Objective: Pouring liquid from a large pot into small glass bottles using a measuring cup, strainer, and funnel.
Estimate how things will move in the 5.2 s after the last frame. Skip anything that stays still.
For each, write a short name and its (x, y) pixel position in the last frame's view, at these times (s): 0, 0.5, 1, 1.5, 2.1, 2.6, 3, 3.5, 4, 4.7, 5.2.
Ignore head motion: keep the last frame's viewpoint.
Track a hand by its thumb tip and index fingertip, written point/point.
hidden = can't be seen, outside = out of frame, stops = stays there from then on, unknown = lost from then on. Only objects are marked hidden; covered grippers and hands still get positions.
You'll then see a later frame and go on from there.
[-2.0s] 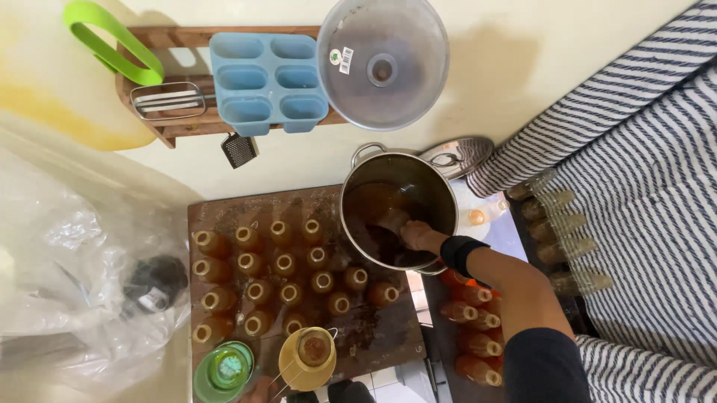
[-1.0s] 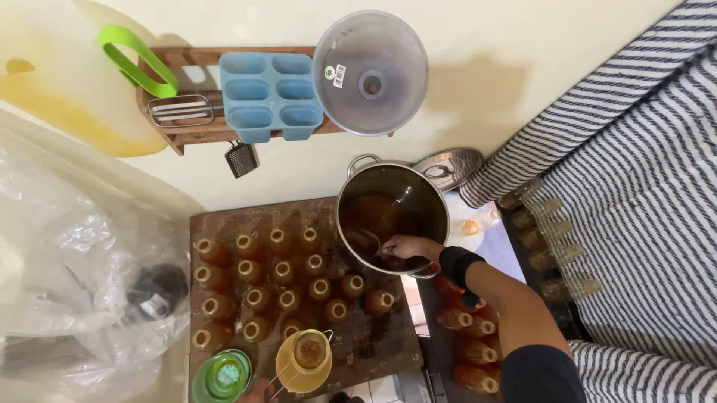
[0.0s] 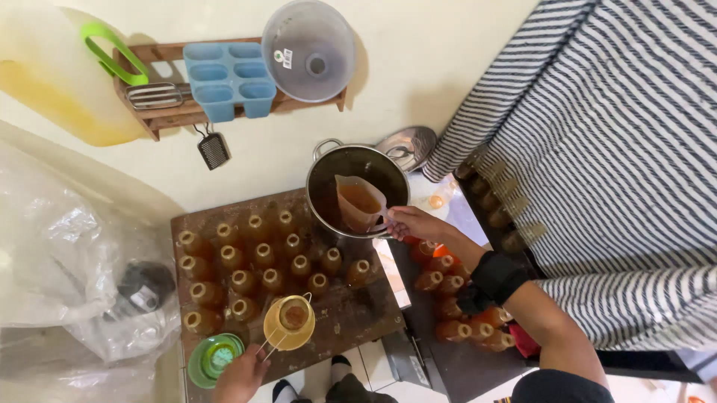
clear plastic measuring cup: (361, 204) (372, 221) (371, 218) (372, 223) (377, 241) (352, 286) (345, 300) (338, 310) stops
right hand: (391, 211)/(388, 225) (400, 231)/(394, 243) (395, 232)/(387, 240) (397, 234)/(391, 247) (403, 250)/(397, 264) (390, 286)/(386, 300) (376, 299)/(377, 312) (365, 302)/(368, 312) (356, 303)/(369, 313) stops

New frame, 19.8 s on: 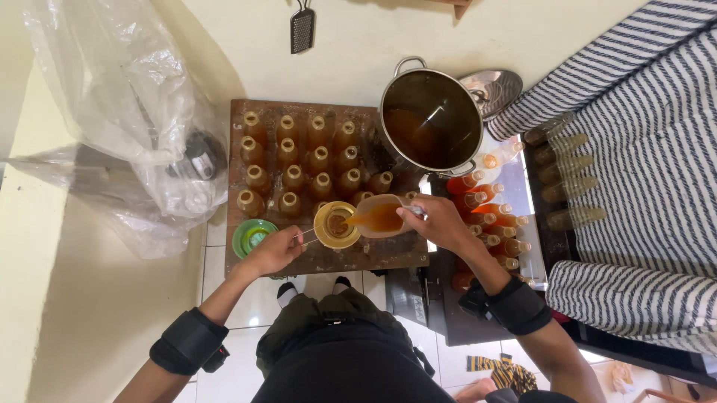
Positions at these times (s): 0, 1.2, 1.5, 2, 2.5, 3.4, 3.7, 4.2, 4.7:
clear plastic measuring cup: (381, 216) (380, 215) (380, 215) (392, 217) (408, 224) (387, 247) stops
right hand: (401, 212)/(414, 218) (398, 213)/(409, 217) (398, 212)/(411, 215) (423, 218)/(424, 220) (425, 237)/(420, 245) (404, 254)/(403, 261) (404, 253)/(402, 258) (402, 252)/(407, 254) (398, 235)/(401, 228)

